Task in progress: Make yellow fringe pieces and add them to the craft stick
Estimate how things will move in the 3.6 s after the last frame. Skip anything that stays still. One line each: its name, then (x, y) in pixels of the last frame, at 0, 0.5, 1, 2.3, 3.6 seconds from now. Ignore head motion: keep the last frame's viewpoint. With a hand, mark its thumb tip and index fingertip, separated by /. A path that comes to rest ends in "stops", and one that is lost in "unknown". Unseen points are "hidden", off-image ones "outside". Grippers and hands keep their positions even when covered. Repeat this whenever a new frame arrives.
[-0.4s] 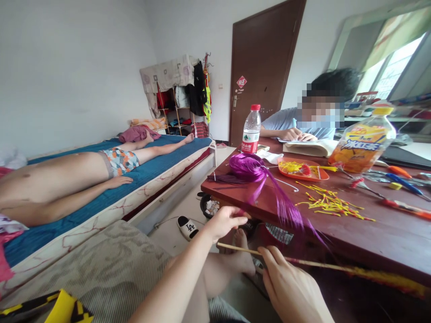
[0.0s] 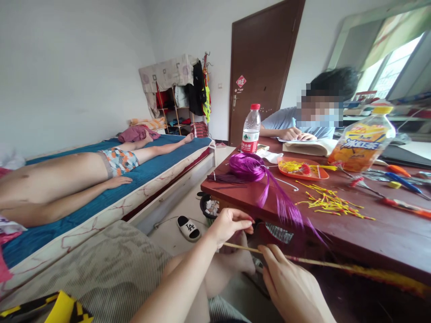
wooden craft stick with yellow fringe: (323, 264) (329, 261) (329, 261) (324, 254) (338, 255)
left hand: (257, 223)/(253, 223) (255, 225)/(247, 222) (255, 225)/(255, 221) (269, 228)/(271, 229) (329, 320)/(311, 293)
right hand: (273, 262)/(259, 250) (265, 225)/(255, 211) (275, 229)/(267, 210) (288, 273)/(276, 255) unknown

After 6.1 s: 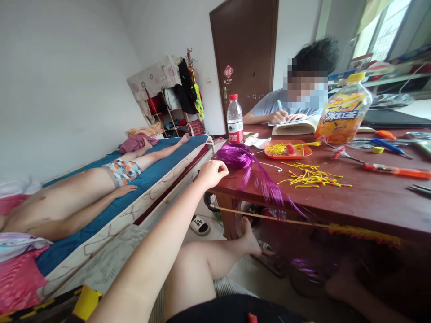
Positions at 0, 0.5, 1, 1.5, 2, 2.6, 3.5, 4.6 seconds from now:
thin dark wire piece: (226, 169) (246, 225) outside outside outside outside outside outside
left hand: (227, 173)/(227, 174) (237, 212)/(235, 202) outside outside outside outside outside outside

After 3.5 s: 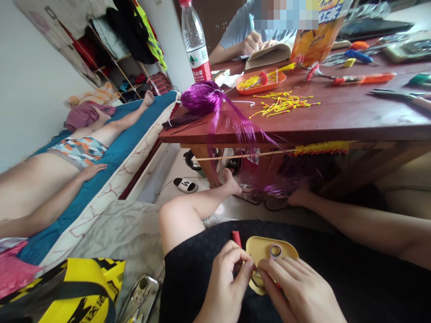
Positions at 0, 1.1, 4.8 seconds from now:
thin dark wire piece: (256, 266) (256, 268) (255, 281)
left hand: (256, 258)/(254, 274) (252, 256)/(251, 274) (247, 267)/(244, 289)

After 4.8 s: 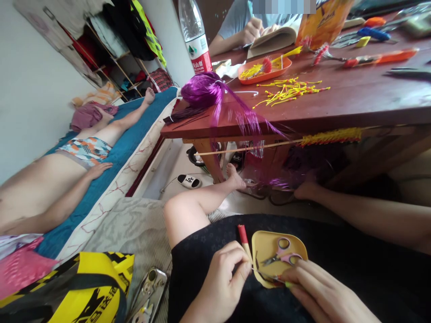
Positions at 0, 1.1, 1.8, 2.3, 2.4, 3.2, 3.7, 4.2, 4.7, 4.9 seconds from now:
thin dark wire piece: (261, 272) (263, 265) stops
left hand: (253, 259)/(250, 280) (263, 258)/(263, 279) (256, 254)/(260, 272) (256, 255)/(258, 271) (256, 255)/(259, 271) (257, 254)/(258, 273) (258, 254)/(259, 273) (258, 254)/(259, 272) (259, 255)/(260, 274) (263, 257)/(262, 276)

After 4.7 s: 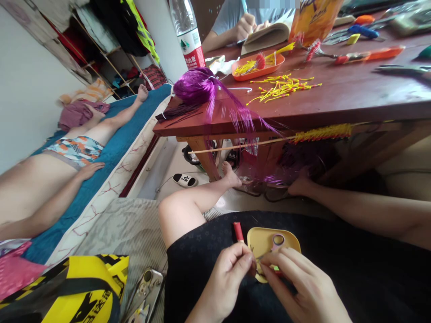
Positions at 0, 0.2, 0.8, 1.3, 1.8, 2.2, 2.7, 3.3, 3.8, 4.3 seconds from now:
thin dark wire piece: (257, 260) (257, 261) (258, 260) (254, 254) (256, 260) (261, 268) (261, 271) (263, 273) (263, 272) (259, 265)
left hand: (253, 252)/(254, 272) (257, 254)/(257, 273) (254, 250)/(252, 275) (247, 250)/(250, 240) (251, 258)/(254, 267) (256, 264)/(256, 277) (259, 269)/(258, 279) (259, 267)/(259, 280) (257, 266)/(258, 279) (257, 263)/(254, 274)
right hand: (268, 266)/(263, 271) (266, 264)/(261, 269) (270, 261)/(265, 260) (267, 260)/(266, 263) (269, 265)/(265, 266) (273, 270)/(268, 272) (274, 275)/(269, 275) (275, 273)/(271, 275) (274, 274)/(271, 277) (294, 258)/(289, 245)

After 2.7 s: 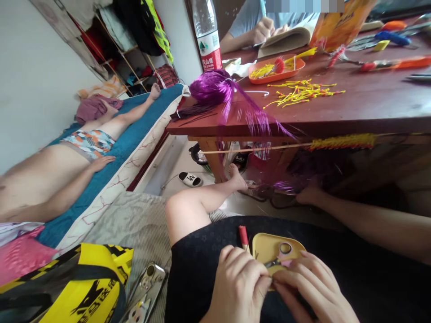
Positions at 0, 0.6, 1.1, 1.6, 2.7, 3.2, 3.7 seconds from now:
thin dark wire piece: (271, 276) (272, 278) (273, 278) (269, 270) (245, 224) (249, 239) (249, 239)
left hand: (270, 274)/(267, 284) (268, 272)/(268, 286) (267, 270)/(266, 285) (267, 268)/(262, 278) (243, 230)/(246, 262) (241, 236)/(248, 277) (241, 234)/(249, 276)
right hand: (285, 282)/(279, 281) (286, 280)/(281, 281) (285, 281)/(281, 284) (307, 267)/(302, 253) unknown

